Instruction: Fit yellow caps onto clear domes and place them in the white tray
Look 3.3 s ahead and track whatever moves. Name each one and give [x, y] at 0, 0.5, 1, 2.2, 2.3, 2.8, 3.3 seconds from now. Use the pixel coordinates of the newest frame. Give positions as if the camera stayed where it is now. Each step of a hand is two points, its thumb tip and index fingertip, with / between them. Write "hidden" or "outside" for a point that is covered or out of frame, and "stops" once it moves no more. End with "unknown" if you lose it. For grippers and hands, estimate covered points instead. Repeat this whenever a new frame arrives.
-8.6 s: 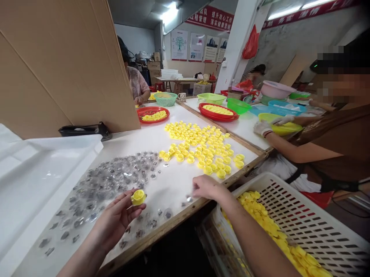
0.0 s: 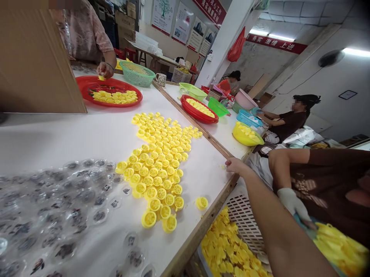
right hand: [224, 168]/[225, 166] [222, 167]/[225, 165] [198, 180]/[196, 176] outside/[33, 266] outside/[26, 273] outside outside

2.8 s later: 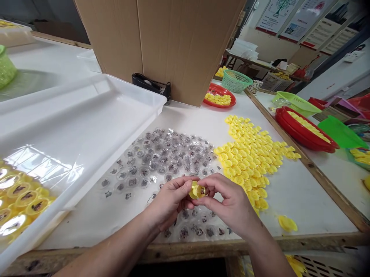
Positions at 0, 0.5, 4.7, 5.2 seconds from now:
yellow plastic cap: [197, 190] [197, 191] [56, 198] [56, 198]
left hand: [195, 182]/[201, 182] [197, 182]/[200, 182] [58, 185]/[79, 178] [148, 202]/[149, 207]
right hand: [199, 198]/[197, 188] [200, 196]/[199, 183] [186, 192]/[188, 184] [167, 191]/[163, 188]

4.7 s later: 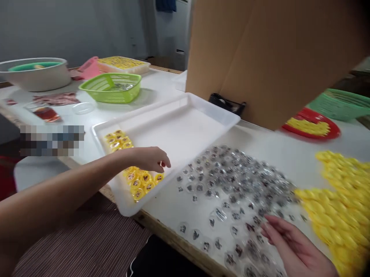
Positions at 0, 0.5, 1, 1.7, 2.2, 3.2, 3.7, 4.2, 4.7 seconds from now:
yellow plastic cap: hidden hidden outside outside [314, 262] [278, 237] [286, 244] [287, 244] [289, 246]
clear printed dome: hidden hidden hidden outside outside [283, 238] [288, 244] [288, 245] [291, 248]
left hand: [163, 170]/[171, 169] [224, 217]/[222, 222] [239, 198]/[235, 192] outside [303, 265]/[308, 260] [279, 251]/[274, 240] [289, 259]/[283, 246] [287, 255]/[284, 246] [288, 254]/[292, 250]
right hand: [263, 228]/[262, 219] [236, 215]/[232, 210] [238, 221]/[235, 216] outside outside [286, 247]/[285, 233] [290, 257]/[287, 240] [292, 255]/[286, 237] [293, 256]/[290, 240]

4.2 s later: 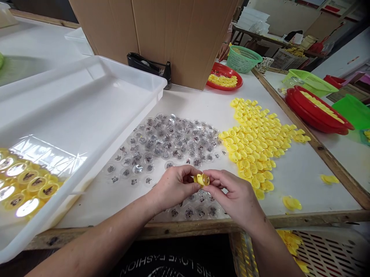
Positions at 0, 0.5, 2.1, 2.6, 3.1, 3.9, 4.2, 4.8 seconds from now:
yellow plastic cap: [202, 179] [202, 181] [49, 160] hidden hidden hidden hidden hidden
clear printed dome: [205, 179] [206, 181] [55, 159] hidden hidden hidden hidden hidden
yellow plastic cap: [291, 203] [291, 203] [291, 203] [291, 203] [298, 203] [212, 181] stops
left hand: [204, 187]/[204, 181] [203, 187]/[207, 181] [55, 161]/[64, 152] unknown

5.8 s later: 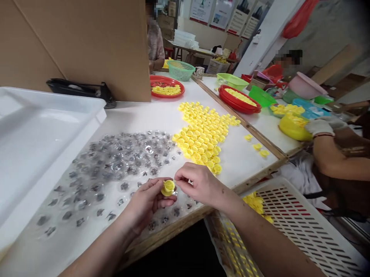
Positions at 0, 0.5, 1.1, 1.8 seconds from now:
left hand: [164, 182]/[171, 181] [162, 179]/[167, 177] stops
right hand: [180, 181]/[178, 186] [204, 164]/[202, 167] [203, 174]/[202, 179] [202, 153]/[198, 155]

